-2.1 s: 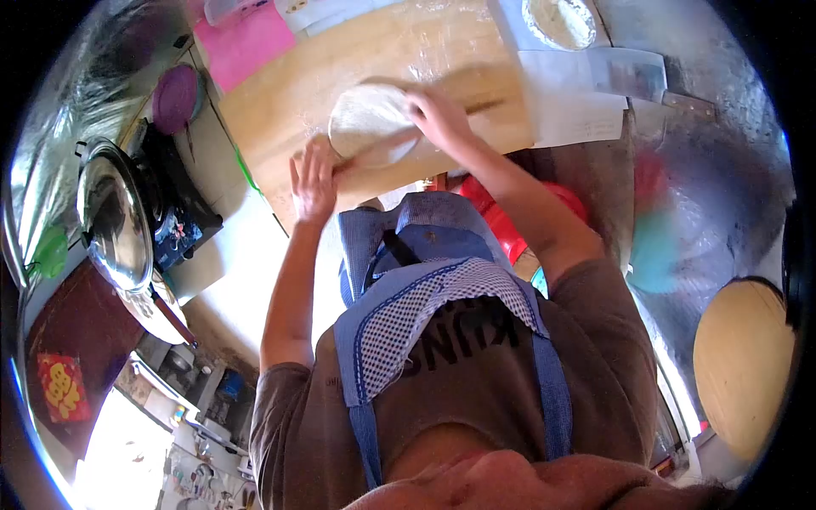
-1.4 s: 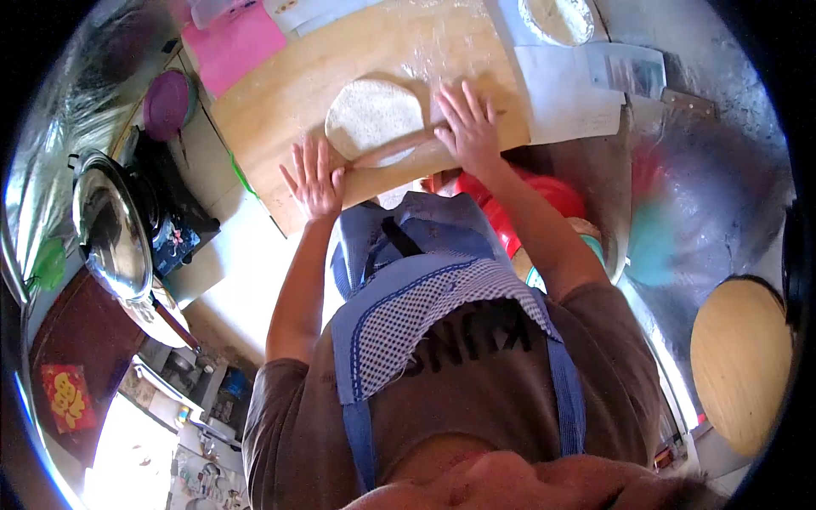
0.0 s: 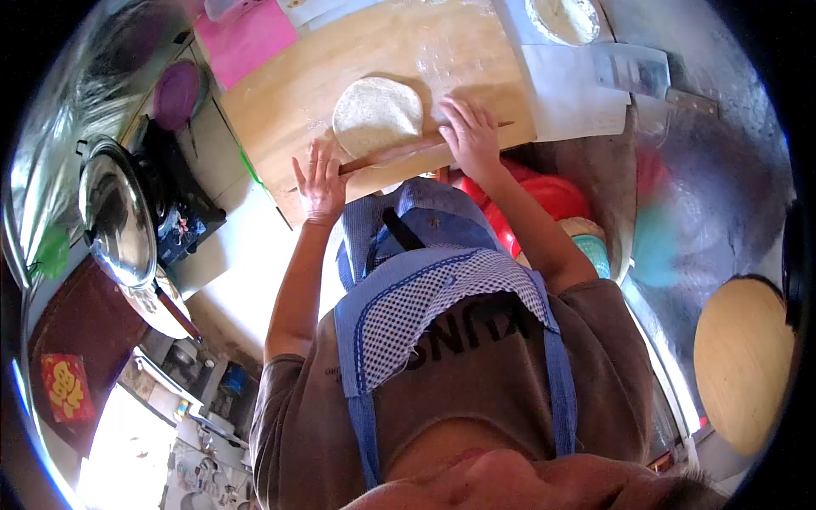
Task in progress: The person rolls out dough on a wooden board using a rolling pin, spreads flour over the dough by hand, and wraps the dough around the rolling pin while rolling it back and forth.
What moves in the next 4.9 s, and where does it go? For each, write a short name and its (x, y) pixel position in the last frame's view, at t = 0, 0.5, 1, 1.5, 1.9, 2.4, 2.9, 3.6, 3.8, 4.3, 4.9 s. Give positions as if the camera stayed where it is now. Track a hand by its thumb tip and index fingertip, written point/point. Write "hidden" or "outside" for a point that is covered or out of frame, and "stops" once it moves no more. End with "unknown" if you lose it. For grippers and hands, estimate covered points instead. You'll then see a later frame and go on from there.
long tapered wooden rolling pin: (398, 152) (387, 115) (376, 76) (367, 69) (387, 129) (379, 93) (368, 77) (377, 125) (371, 122) (351, 88) (353, 82)
round sheet of dough: (377, 119) (374, 115) (369, 103) (361, 100) (372, 118) (373, 114) (365, 104) (361, 111) (359, 112) (353, 100) (361, 115)
left hand: (351, 172)/(338, 156) (335, 116)/(308, 92) (314, 61)/(285, 41) (297, 60)/(271, 44) (337, 150)/(330, 132) (318, 81)/(282, 63) (297, 68)/(266, 54) (320, 143)/(293, 122) (319, 145)/(290, 124) (316, 120)/(298, 101) (285, 84)/(251, 77)
right hand: (438, 129)/(439, 114) (425, 84)/(433, 53) (416, 30)/(429, 1) (404, 26)/outside (408, 108)/(413, 105) (418, 48)/(427, 18) (402, 28)/outside (410, 111)/(412, 76) (406, 106)/(396, 74) (357, 66)/(356, 58) (394, 42)/(399, 8)

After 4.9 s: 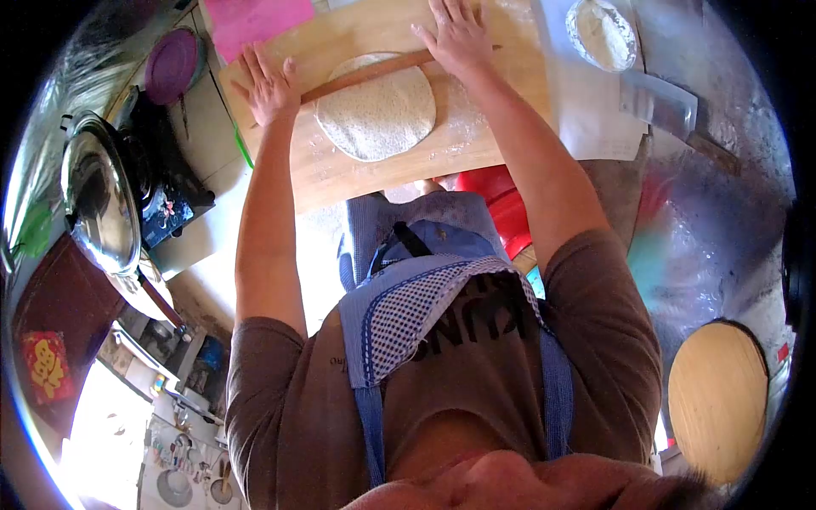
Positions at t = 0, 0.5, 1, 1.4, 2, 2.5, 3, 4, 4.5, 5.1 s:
long tapered wooden rolling pin: (371, 71) (359, 67) (361, 95) (385, 144) (389, 140) (403, 163) (392, 159) (343, 78) (341, 50) (340, 74)
round sheet of dough: (375, 108) (370, 100) (371, 99) (372, 102) (373, 96) (375, 120) (367, 120) (360, 103) (361, 91) (352, 74)
left hand: (293, 65)/(255, 53) (278, 65)/(245, 51) (293, 102)/(263, 84) (327, 161)/(300, 134) (328, 171)/(316, 153) (362, 200)/(344, 188) (349, 193)/(316, 172) (268, 80)/(237, 63) (258, 41)/(226, 32) (283, 86)/(264, 72)
right hand: (423, 35)/outside (399, 20)/outside (411, 56)/(411, 22) (434, 136)/(451, 95) (423, 114)/(426, 83) (437, 113)/(434, 84) (434, 122)/(426, 89) (389, 27)/outside outside (403, 33)/(398, 8)

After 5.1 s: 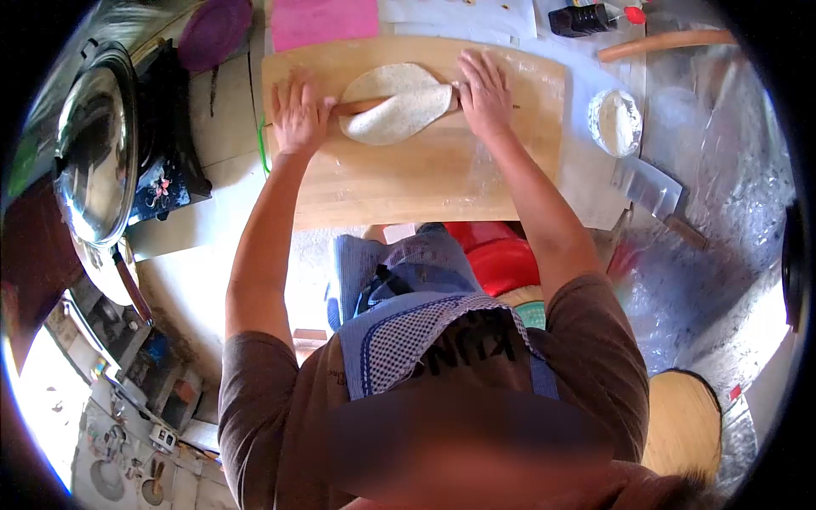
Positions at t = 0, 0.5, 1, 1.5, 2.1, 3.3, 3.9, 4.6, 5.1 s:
long tapered wooden rolling pin: (389, 102) (400, 147) (410, 168) (392, 94) (396, 92) (400, 130) (401, 154) (416, 210) (408, 196)
round sheet of dough: (395, 105) (405, 143) (453, 101) (451, 112) (446, 112) (413, 141) (409, 138) (420, 170) (416, 167)
left hand: (329, 95)/(315, 74) (342, 171)/(340, 156) (334, 213)/(329, 203) (361, 191)/(352, 178) (371, 190)/(358, 188) (344, 188)/(339, 173) (363, 196)/(361, 177) (363, 233)/(367, 218) (349, 231)/(359, 212)
right hand: (457, 82)/(461, 57) (428, 111)/(438, 101) (498, 95)/(507, 97) (600, 114)/(602, 105) (438, 114)/(453, 80) (398, 179)/(396, 150) (439, 143)/(443, 132) (428, 233)/(416, 210) (397, 218)/(381, 193)

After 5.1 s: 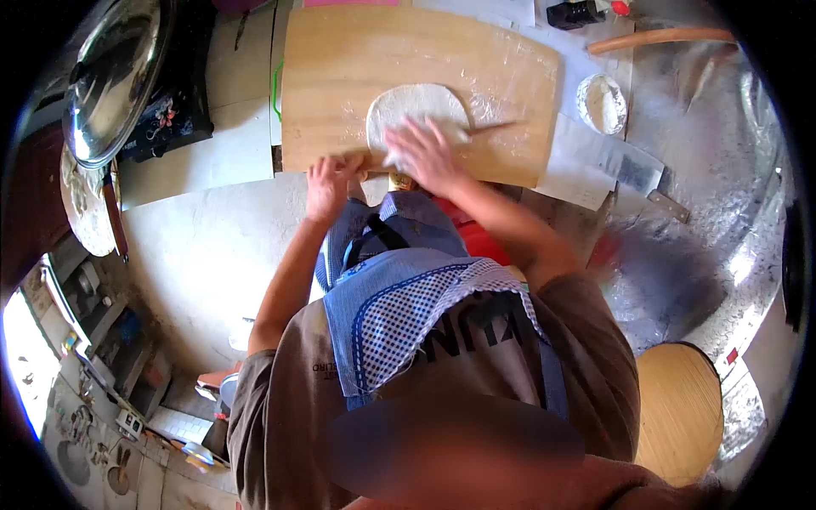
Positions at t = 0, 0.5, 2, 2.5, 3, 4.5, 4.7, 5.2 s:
long tapered wooden rolling pin: (408, 144) (386, 115) (405, 135) (389, 113) (410, 134) (388, 117) (371, 80) (383, 50)
round sheet of dough: (417, 124) (406, 105) (407, 93) (403, 101) (409, 109) (411, 96) (400, 71) (399, 48)
left hand: (346, 176)/(359, 156) (321, 142)/(332, 121) (337, 158)/(349, 136) (369, 192)/(363, 167) (370, 185)/(374, 163) (334, 147)/(344, 125) (313, 110)/(322, 87) (326, 59)/(337, 40)
right hand: (396, 164)/(383, 137) (366, 99)/(371, 64) (427, 166)/(437, 126) (449, 105)/(461, 103) (417, 142)/(409, 122) (369, 130)/(369, 93) (346, 39)/(354, 7) (431, 8)/outside

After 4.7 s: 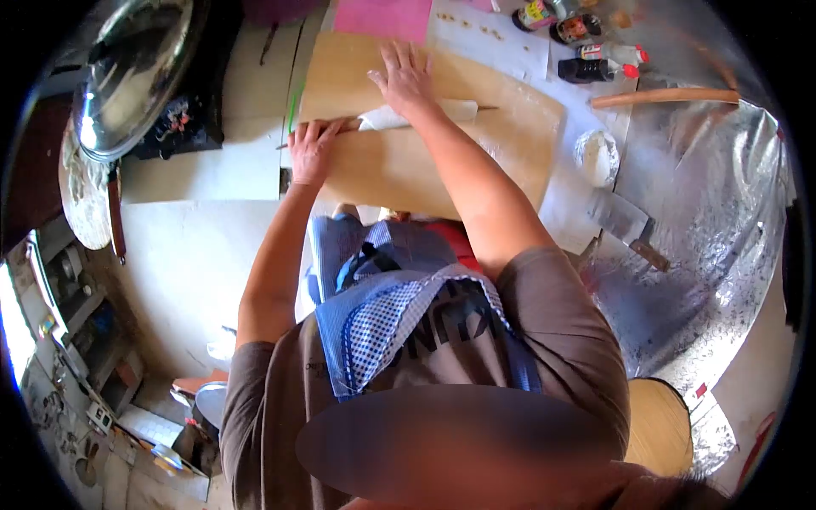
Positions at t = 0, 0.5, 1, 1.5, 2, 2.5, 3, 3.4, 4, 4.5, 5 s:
long tapered wooden rolling pin: (389, 119) (404, 90) (405, 151) (421, 211) (424, 167) (414, 199) (419, 197) (423, 202) (432, 166) (438, 110) (434, 101)
round sheet of dough: (417, 113) (420, 90) (430, 120) (430, 146) (426, 145) (439, 173) (441, 171) (444, 173) (448, 156) (446, 112) (452, 91)
left hand: (329, 140)/(341, 119) (348, 90)/(361, 73) (346, 157)/(359, 139) (362, 237)/(375, 218) (391, 214)/(394, 189) (363, 212)/(381, 194) (443, 225)/(432, 186) (441, 230)/(432, 191) (440, 182)/(432, 147) (391, 84)/(384, 54) (396, 67)/(394, 38)
right hand: (370, 73)/(383, 42) (455, 53)/(471, 32) (441, 166)/(466, 131) (478, 200)/(492, 181) (458, 150)/(466, 150) (440, 205)/(432, 191) (430, 212)/(436, 182) (425, 220)/(433, 190) (439, 175)/(450, 146) (482, 105)/(509, 87) (485, 106)/(517, 91)

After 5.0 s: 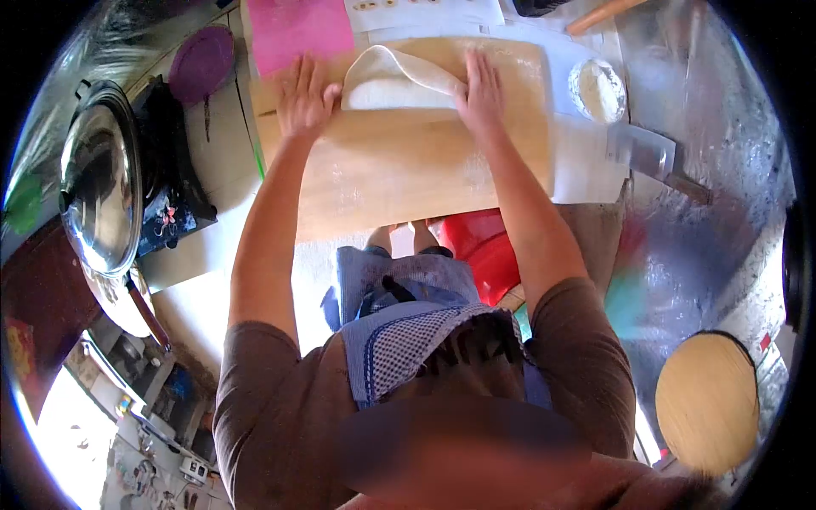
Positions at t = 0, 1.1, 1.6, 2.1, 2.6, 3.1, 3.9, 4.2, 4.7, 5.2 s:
long tapered wooden rolling pin: (389, 99) (353, 154) (413, 102) (415, 114) (413, 152) (418, 175) (415, 186) (411, 184) (415, 193) (403, 159)
round sheet of dough: (400, 83) (408, 116) (408, 107) (415, 102) (417, 128) (415, 142) (414, 151) (414, 148) (416, 155) (416, 135)
left hand: (335, 82)/(318, 54) (311, 229)/(307, 220) (380, 169)/(374, 161) (383, 170)/(377, 156) (394, 177)/(392, 153) (405, 185)/(409, 165) (401, 204)/(405, 184) (424, 208)/(408, 176) (432, 229)/(408, 187) (423, 180)/(400, 144)
right hand: (448, 81)/(474, 50) (451, 88)/(433, 71) (422, 44)/(437, 45) (438, 109)/(432, 110) (423, 156)/(412, 144) (429, 180)/(421, 164) (430, 208)/(421, 187) (418, 207)/(413, 173) (417, 223)/(415, 189) (412, 177)/(408, 145)

